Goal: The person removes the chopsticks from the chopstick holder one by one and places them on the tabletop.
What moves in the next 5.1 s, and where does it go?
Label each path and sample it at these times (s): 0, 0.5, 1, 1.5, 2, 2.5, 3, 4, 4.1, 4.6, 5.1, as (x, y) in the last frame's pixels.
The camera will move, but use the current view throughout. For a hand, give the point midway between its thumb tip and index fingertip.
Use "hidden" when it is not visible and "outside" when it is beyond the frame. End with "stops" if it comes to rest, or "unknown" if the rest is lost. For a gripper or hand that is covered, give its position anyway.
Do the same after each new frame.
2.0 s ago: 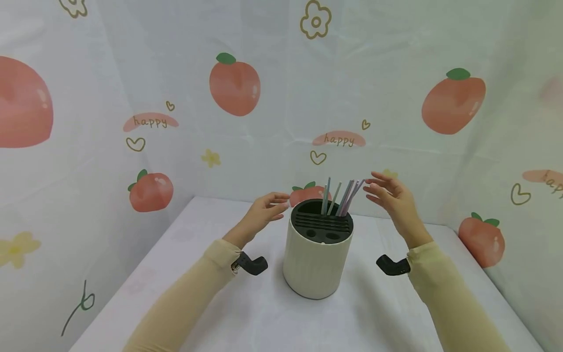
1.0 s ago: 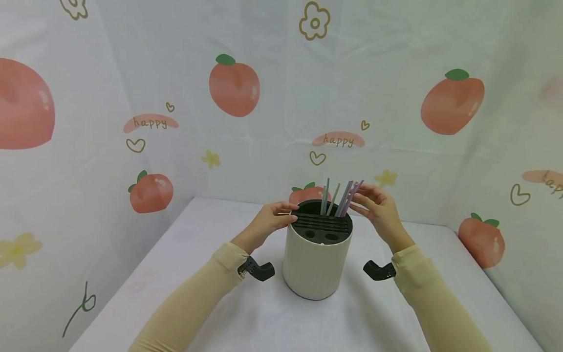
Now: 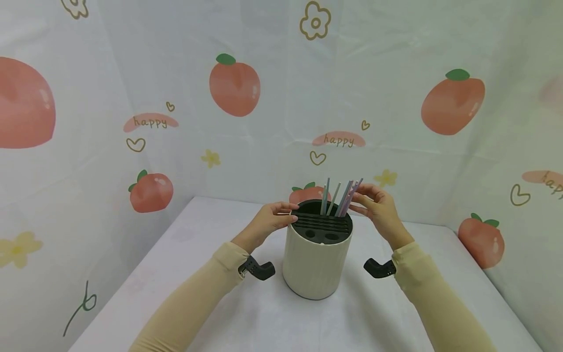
purple chopstick: (352, 196) (382, 164) (389, 231) (364, 273) (361, 279) stops
pink chopstick: hidden hidden hidden hidden hidden hidden hidden (348, 199) (350, 197) (403, 159) (391, 249)
right hand: (354, 192) (409, 134) (395, 196) (362, 243) (357, 253) (356, 254) (363, 210) (349, 202) (351, 199) (420, 144) (390, 218)

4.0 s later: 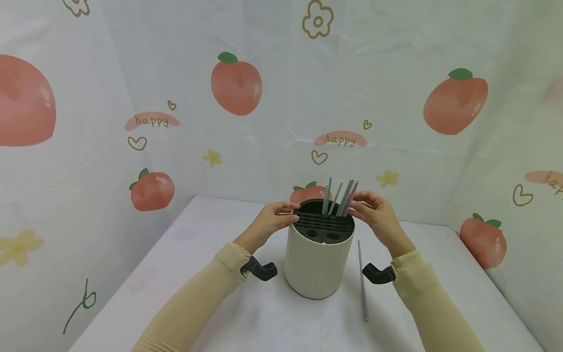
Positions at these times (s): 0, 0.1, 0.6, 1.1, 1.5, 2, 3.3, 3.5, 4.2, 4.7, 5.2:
pink chopstick: (350, 198) (352, 196) (407, 159) (392, 249) (376, 278) (373, 283) stops
purple chopstick: hidden hidden (356, 201) (356, 201) (356, 201) (356, 201) (356, 201) (356, 201) (356, 200) (391, 160) (396, 217)
right hand: (351, 202) (353, 199) (423, 144) (392, 218) (372, 253) (368, 259) (373, 202) (363, 200) (353, 205) (405, 141) (400, 190)

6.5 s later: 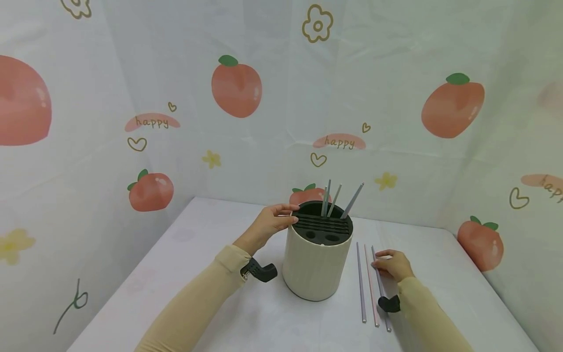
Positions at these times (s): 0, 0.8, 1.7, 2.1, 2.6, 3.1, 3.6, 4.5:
pink chopstick: hidden hidden (351, 201) (351, 199) (375, 175) (407, 209) (394, 279) (388, 290)
right hand: (374, 264) (378, 241) (353, 205) (351, 204) (386, 161) (419, 186) (388, 252) (383, 267)

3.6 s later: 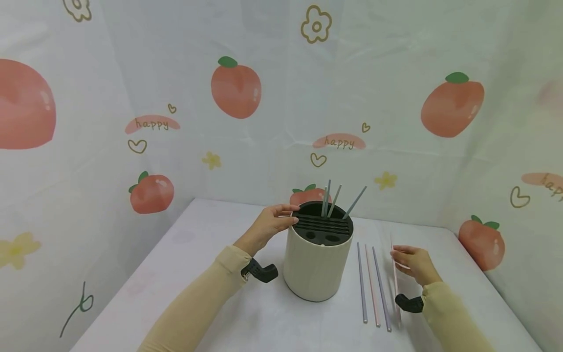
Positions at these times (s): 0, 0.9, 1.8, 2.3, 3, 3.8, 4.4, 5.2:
pink chopstick: (395, 280) (389, 290) stops
blue chopstick: (355, 202) (355, 202) (355, 202) (355, 202) (355, 202) (403, 171) (404, 269) (399, 291)
right hand: (389, 252) (383, 267) (379, 231) (359, 203) (351, 207) (416, 150) (398, 242) (394, 267)

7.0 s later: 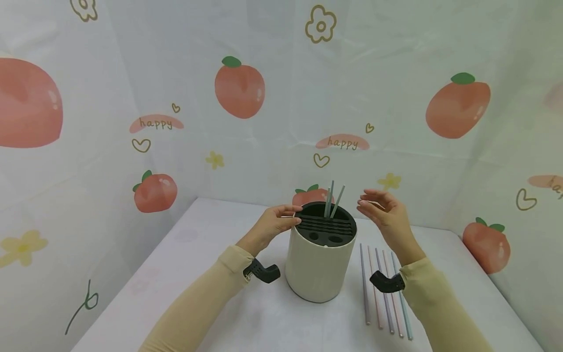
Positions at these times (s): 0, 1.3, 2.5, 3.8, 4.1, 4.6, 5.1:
green chopstick: (338, 201) (348, 191) (415, 289) (410, 300) stops
right hand: (363, 200) (348, 186) (405, 261) (402, 274) (403, 272) (389, 215) (339, 197)

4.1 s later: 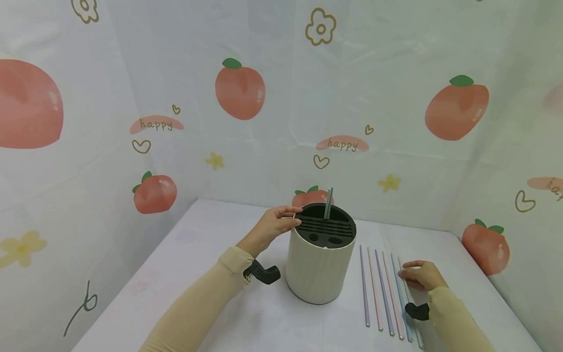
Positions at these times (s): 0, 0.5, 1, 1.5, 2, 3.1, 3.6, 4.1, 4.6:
blue chopstick: (330, 202) (330, 202) (330, 202) (329, 202) (357, 178) (425, 287) (420, 301) stops
right hand: (402, 273) (389, 216) (338, 199) (327, 205) (364, 163) (414, 256) (413, 273) (409, 278) (409, 277)

